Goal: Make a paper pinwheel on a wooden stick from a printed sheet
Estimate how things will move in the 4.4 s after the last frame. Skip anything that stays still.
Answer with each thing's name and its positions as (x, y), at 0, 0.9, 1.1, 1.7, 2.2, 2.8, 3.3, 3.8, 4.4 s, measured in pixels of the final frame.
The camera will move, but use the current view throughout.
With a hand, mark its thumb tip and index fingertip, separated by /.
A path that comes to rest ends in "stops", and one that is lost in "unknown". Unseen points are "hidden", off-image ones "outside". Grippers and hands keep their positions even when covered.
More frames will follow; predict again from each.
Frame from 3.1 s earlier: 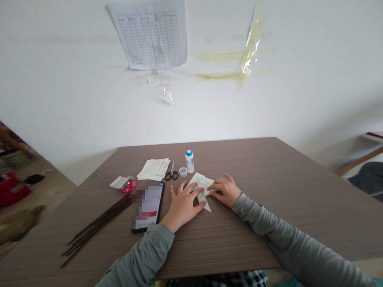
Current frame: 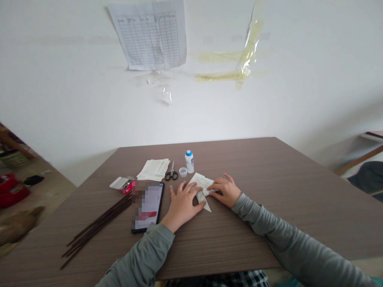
left hand: (202, 203)/(203, 190) (192, 198)/(200, 187) (191, 198)/(201, 187) (192, 193)/(198, 182) (200, 201)/(202, 187) stops
right hand: (209, 192)/(205, 191) (213, 185)/(206, 185) (217, 187)/(205, 186) (213, 192)/(204, 189) stops

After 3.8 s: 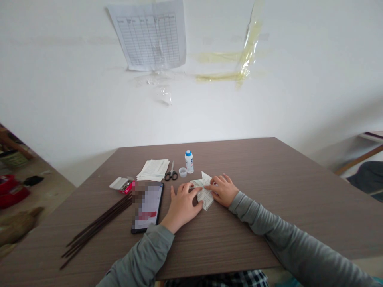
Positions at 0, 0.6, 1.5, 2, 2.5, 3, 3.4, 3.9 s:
left hand: (199, 202)/(202, 190) (201, 203)/(203, 189) (200, 202)/(202, 189) (191, 200)/(199, 186) (192, 200)/(198, 187) (191, 201)/(196, 187) (187, 200)/(192, 186) (186, 199)/(191, 186)
right hand: (211, 192)/(202, 188) (211, 193)/(203, 187) (212, 191)/(203, 187) (213, 191)/(207, 190) (211, 192)/(206, 189) (211, 181)/(212, 184) (202, 172)/(194, 171) (197, 170)/(184, 165)

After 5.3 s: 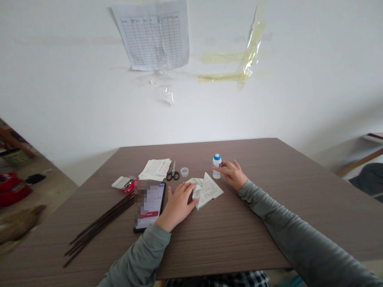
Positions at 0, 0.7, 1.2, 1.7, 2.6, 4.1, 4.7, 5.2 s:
folded printed paper square: (205, 190) (209, 190) (209, 191) stops
glue bottle with blue top: (217, 166) (218, 167) (221, 169) (224, 171) (215, 175) (212, 178) (217, 173) (219, 173)
left hand: (193, 199)/(198, 187) (199, 200)/(201, 188) (201, 201)/(201, 188) (200, 202)/(201, 188) (204, 205)/(205, 191) stops
right hand: (225, 173)/(210, 169) (226, 172)/(211, 168) (226, 171)/(213, 167) (223, 173)/(216, 162) (207, 183)/(213, 181) (205, 184)/(210, 183) (208, 180)/(213, 178) (214, 177)/(211, 168)

